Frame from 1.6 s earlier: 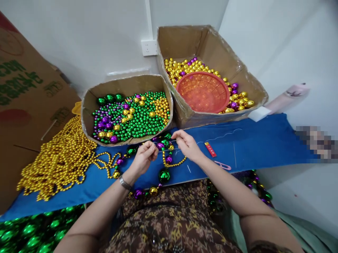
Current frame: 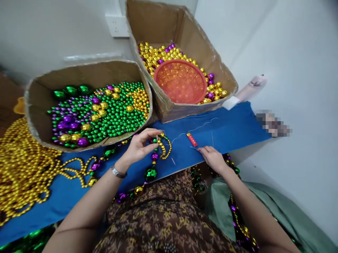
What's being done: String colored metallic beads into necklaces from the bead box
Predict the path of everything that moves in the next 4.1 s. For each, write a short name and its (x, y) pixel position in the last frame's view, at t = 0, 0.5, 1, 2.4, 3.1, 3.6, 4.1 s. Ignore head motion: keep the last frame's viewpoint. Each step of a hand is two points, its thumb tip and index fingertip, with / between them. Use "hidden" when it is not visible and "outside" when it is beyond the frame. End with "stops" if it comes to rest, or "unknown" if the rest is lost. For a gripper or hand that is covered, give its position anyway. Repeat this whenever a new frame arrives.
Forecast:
pink thread snips: (200, 149) (174, 147) (171, 143) (184, 153) stops
red lighter: (192, 140) (192, 140) (192, 140) (167, 138) (166, 133) (164, 131) (162, 127)
left hand: (159, 145)/(162, 133) (157, 146)/(160, 132) (159, 148)/(162, 133) (155, 146)/(154, 125) (154, 143)/(150, 125) (154, 140)/(147, 124) (154, 140)/(148, 123)
right hand: (199, 151)/(197, 150) (173, 144)/(169, 145) (166, 142)/(164, 143) (161, 141)/(164, 141) (156, 134)/(164, 138) (155, 133)/(162, 136) (154, 131)/(161, 135)

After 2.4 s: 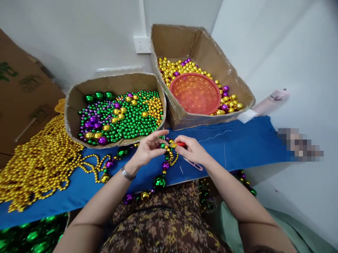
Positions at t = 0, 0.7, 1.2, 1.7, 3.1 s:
red lighter: (180, 145) (178, 140) (177, 138) (175, 136) (182, 144)
right hand: (173, 147)/(175, 148) (169, 140)/(175, 145) (167, 139)/(173, 143) (167, 137)/(173, 141) (174, 149)/(178, 145)

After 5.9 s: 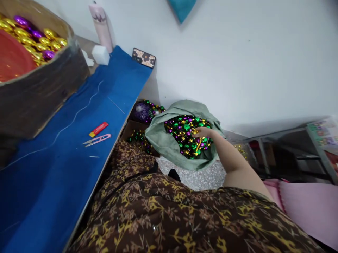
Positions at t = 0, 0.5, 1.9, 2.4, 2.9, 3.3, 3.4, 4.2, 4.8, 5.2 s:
long white thread: (66, 127) (4, 144) (38, 153) (38, 154) (29, 152) (32, 150) (27, 152) (35, 150) stops
right hand: (189, 135)/(197, 134) (132, 125)/(133, 126) (56, 208)/(49, 216) (22, 226)/(30, 222) outside outside outside outside outside outside

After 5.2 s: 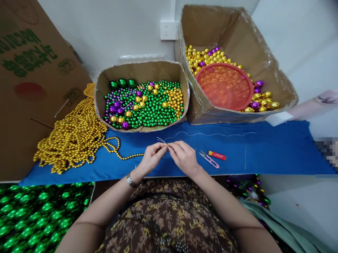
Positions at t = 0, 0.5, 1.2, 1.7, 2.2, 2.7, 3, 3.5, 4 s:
short gold bead strand: (132, 156) (136, 155) (131, 159) (169, 163) (170, 164) (167, 159) (166, 141) (215, 132) (234, 138)
long white thread: (201, 134) (202, 134) (200, 134) (193, 135) (193, 135) (193, 135) (203, 135) (169, 137) (177, 143)
left hand: (167, 146)/(167, 150) (170, 144)/(170, 149) (167, 151)/(167, 139) (136, 166)/(137, 166) (136, 165)/(136, 166) (135, 162)/(136, 162) (146, 148)/(145, 150) (121, 143)/(118, 145) (137, 141)/(134, 144)
right hand: (170, 148)/(167, 145) (179, 137)/(177, 140) (171, 149)/(169, 151) (199, 159)/(201, 162) (199, 161)/(202, 163) (200, 155)/(203, 157) (181, 142)/(177, 137) (227, 135)/(222, 129) (208, 157)/(204, 154)

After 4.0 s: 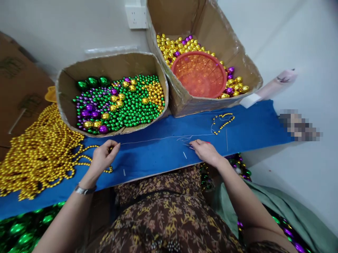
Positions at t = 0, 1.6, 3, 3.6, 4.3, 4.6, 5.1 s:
pink thread snips: (194, 148) (165, 138) (161, 151) (159, 148) (157, 146) (159, 146) (173, 157)
long white thread: (164, 138) hidden (173, 137) (175, 136) (181, 135) (181, 135) (171, 137)
right hand: (194, 147)/(190, 145) (152, 145)/(154, 145) (156, 154)/(157, 146) (155, 149)/(156, 146) (153, 147)/(156, 143) (155, 147)/(158, 144) (170, 156)/(170, 159)

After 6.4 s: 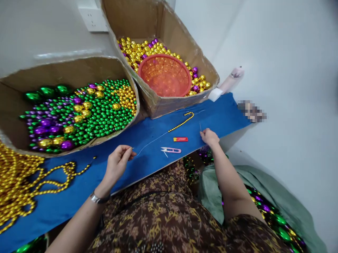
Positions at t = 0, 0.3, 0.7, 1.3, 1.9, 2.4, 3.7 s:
long thin needle: (201, 128) (199, 124) (146, 156) (121, 156) (116, 153) stops
left hand: (132, 149)/(131, 150) (130, 148)/(129, 151) (132, 150)/(133, 152) (129, 151)/(131, 153) (123, 151)/(125, 152) stops
right hand: (201, 131)/(204, 132) (200, 130)/(201, 128) (158, 150)/(158, 148) (145, 157)/(139, 154) stops

